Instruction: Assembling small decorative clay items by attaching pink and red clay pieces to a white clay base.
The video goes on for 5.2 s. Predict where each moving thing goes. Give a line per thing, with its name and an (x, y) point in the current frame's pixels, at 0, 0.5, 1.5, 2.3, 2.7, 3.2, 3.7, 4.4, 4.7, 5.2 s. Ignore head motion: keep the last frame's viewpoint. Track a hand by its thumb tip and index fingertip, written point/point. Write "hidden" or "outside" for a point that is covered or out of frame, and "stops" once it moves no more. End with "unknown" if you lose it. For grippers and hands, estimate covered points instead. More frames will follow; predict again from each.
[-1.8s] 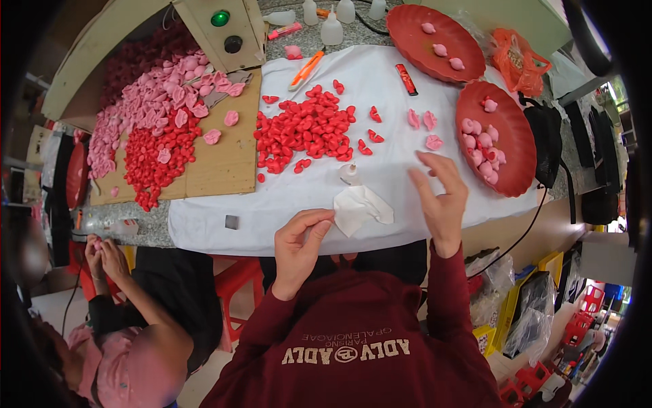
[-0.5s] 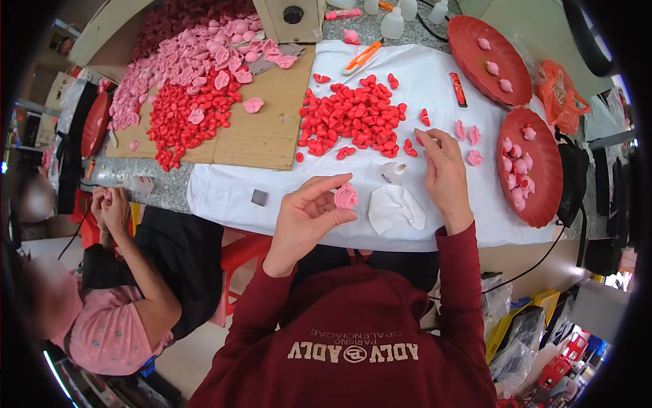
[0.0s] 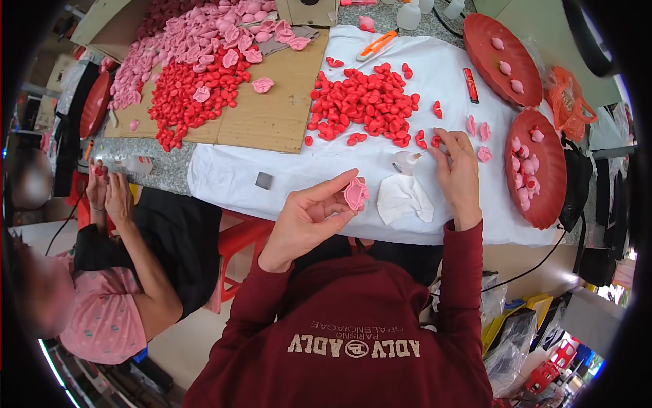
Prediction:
pink shell half: (356, 194) (364, 202) (361, 210) (374, 211) (381, 212) (380, 213) (373, 202) stops
small red piece: (436, 141) (394, 204) (373, 218) (371, 216) (369, 215) (367, 215) (359, 207) stops
translucent glue bottle: (403, 161) (403, 161) (403, 161) (403, 161) (403, 161) (403, 161) (423, 168) (437, 232) (425, 234) (428, 235)
left hand: (350, 216)/(354, 172) (349, 203)/(361, 180) (367, 217)/(368, 194) (380, 237)/(378, 184) (379, 221)/(375, 181) (375, 223)/(380, 203) (356, 207)/(367, 184) (351, 208)/(369, 185) stops
right hand: (439, 148)/(438, 130) (394, 219)/(403, 190) (377, 232)/(380, 208) (379, 227)/(376, 222) (396, 212)/(392, 206) (395, 215)/(391, 209) (414, 174)/(424, 151) (417, 241)/(429, 214) (410, 245)/(416, 216) (412, 242)/(419, 216)

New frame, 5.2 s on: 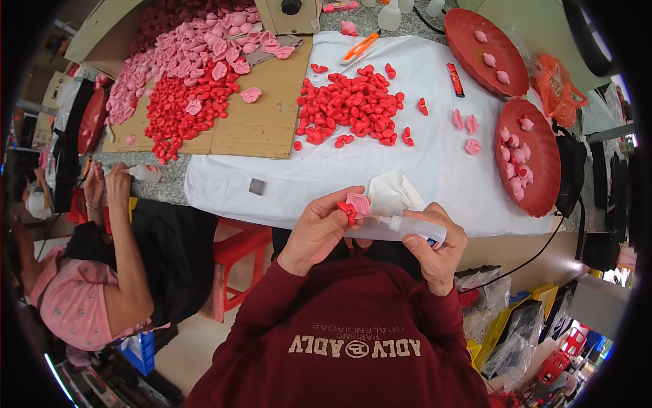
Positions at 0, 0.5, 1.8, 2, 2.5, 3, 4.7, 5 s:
translucent glue bottle: (419, 230) (421, 225) (421, 225) (421, 225) (425, 226) (419, 229) (393, 155) (393, 155)
left hand: (343, 212)/(359, 188) (347, 216)/(365, 193) (345, 219)/(353, 183) (341, 216)/(348, 181) (339, 213)/(345, 177) (343, 216)/(346, 179) (338, 213)/(361, 196) (346, 218)/(369, 200)
right hand: (403, 237)/(409, 212) (405, 234)/(412, 207) (406, 231)/(416, 206) (403, 233)/(416, 206) (406, 232)/(420, 206) (401, 236)/(414, 209) (459, 153)/(462, 137) (467, 155)/(472, 143)

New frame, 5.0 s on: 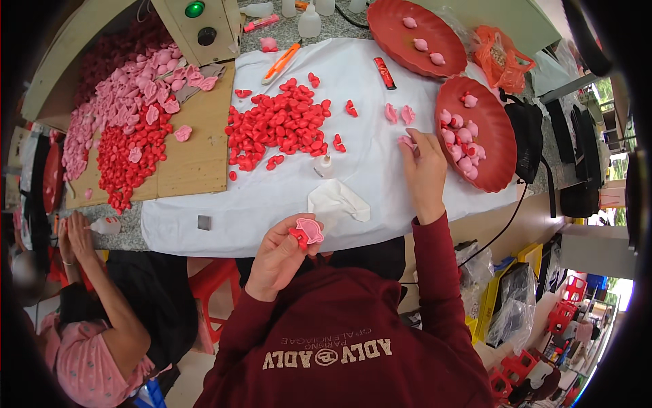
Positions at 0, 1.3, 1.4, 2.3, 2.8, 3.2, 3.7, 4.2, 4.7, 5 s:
pink shell half: (310, 230) (316, 236) (316, 236) (317, 228) (329, 238) (330, 238) (331, 248) (314, 236) (337, 230) (337, 232)
small red piece: (298, 237) (308, 237) (308, 237) (317, 237) (333, 248) (337, 247) (339, 255) (303, 236) (348, 232) (344, 236)
pink shell half: (406, 142) (320, 237) (319, 237) (321, 227) (332, 237) (333, 237) (334, 247) (318, 236) (338, 227) (339, 228)
left hand: (290, 238)/(311, 215) (307, 236)/(317, 216) (305, 240)/(318, 220) (316, 239)/(318, 224) (334, 247)/(328, 217) (325, 241)/(325, 229) (328, 252)/(320, 251) (300, 237)/(297, 235) (339, 246)/(330, 228) (341, 245)/(333, 228)
right hand: (409, 147)/(411, 133) (331, 245)/(317, 224) (329, 245)/(315, 225) (333, 244)/(315, 216) (348, 241)/(330, 222) (342, 241)/(328, 220) (340, 251)/(323, 239) (315, 253)/(321, 220) (350, 227)/(339, 215) (346, 228)/(333, 217)

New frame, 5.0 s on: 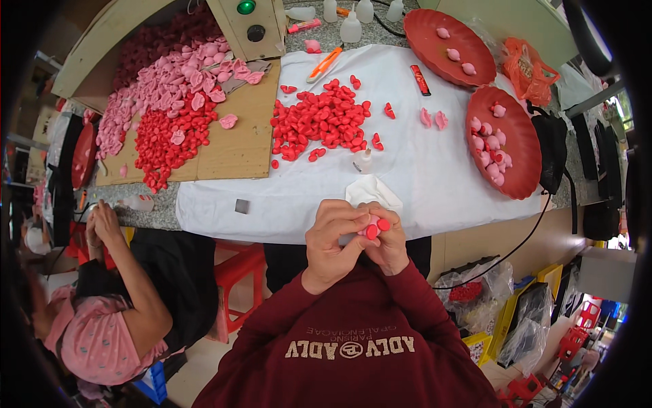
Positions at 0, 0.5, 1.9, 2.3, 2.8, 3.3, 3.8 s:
pink shell half: (371, 224) (372, 225) (349, 207) (357, 207) (355, 204) (357, 207) (371, 218)
small red piece: (377, 228) (382, 223) (344, 192) (352, 195) (355, 202) (357, 209) (359, 216)
pink shell half: (373, 221) (374, 222) (350, 207) (358, 208) (356, 204) (360, 207) (373, 217)
left hand: (373, 237)/(368, 219) (378, 235)/(370, 220) (333, 204)/(364, 199) (338, 203)/(369, 200) (341, 199)/(370, 200) (344, 208)/(371, 201) (367, 224)/(363, 207)
right hand: (379, 222)/(368, 210) (376, 220)/(367, 214) (348, 226)/(359, 199) (355, 221)/(368, 198) (352, 219)/(364, 196) (360, 215)/(367, 195) (376, 226)/(381, 205)

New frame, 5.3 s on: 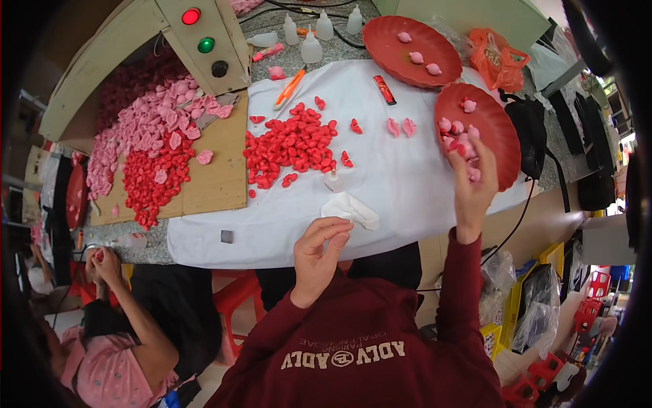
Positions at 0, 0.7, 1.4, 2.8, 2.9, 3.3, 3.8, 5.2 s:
pink shell half: (464, 146) (455, 107) stops
pink shell half: (466, 146) (455, 107) stops
translucent glue bottle: (333, 182) (334, 180) (334, 180) (410, 179) (403, 180) (330, 194) (331, 196) (318, 196)
white tissue: (350, 210) (350, 210) (350, 210) (376, 196) (374, 201) (335, 190) stops
pink shell half: (205, 157) (204, 157) (229, 166) (366, 154) (366, 154) (366, 154) (366, 154) hidden
pink shell half: (175, 140) (175, 140) (175, 140) (175, 140) (175, 140) (175, 140) (189, 145) (281, 222)
left hand: (345, 234)/(350, 225) (214, 160)/(203, 152) (238, 170)/(227, 154) (379, 225)/(380, 205) (378, 226)/(375, 204) (197, 154)/(189, 151) (200, 146)/(187, 137) (293, 233)/(281, 208)
right hand: (461, 153)/(473, 136) (336, 189)/(337, 170) (336, 188)/(338, 170) (408, 186)/(415, 171) (402, 188)/(407, 168) (333, 202)/(334, 184) (336, 205)/(341, 193) (346, 174)/(346, 159)

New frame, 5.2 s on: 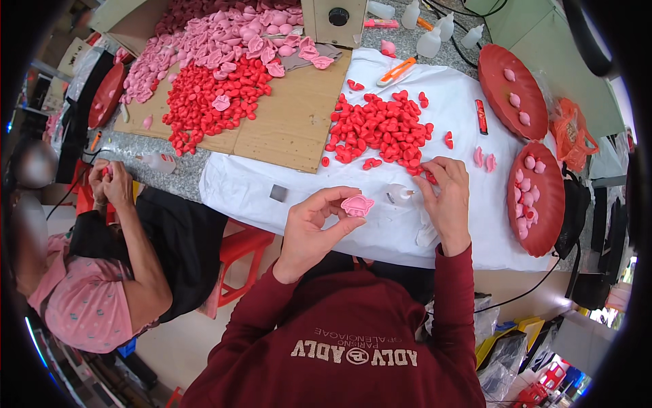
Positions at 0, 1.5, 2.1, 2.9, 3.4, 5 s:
pink shell half: hidden (431, 219) (439, 211) (451, 183) stops
pink shell half: (357, 206) (381, 229) (386, 229) (391, 234) (394, 230) (406, 238)
small red piece: (430, 177) (435, 176) (435, 176) (420, 223) (406, 229) (391, 239)
left hand: (361, 221)/(358, 190) (374, 227)/(383, 213) (375, 222)/(386, 211) (375, 226)/(390, 218) (384, 230)/(391, 217) (396, 247)/(392, 202)
right hand: (422, 180)/(428, 165) (434, 222)/(430, 214) (442, 217)/(440, 206) (418, 234)/(427, 222) (402, 243)/(413, 233) (411, 242)/(412, 233)

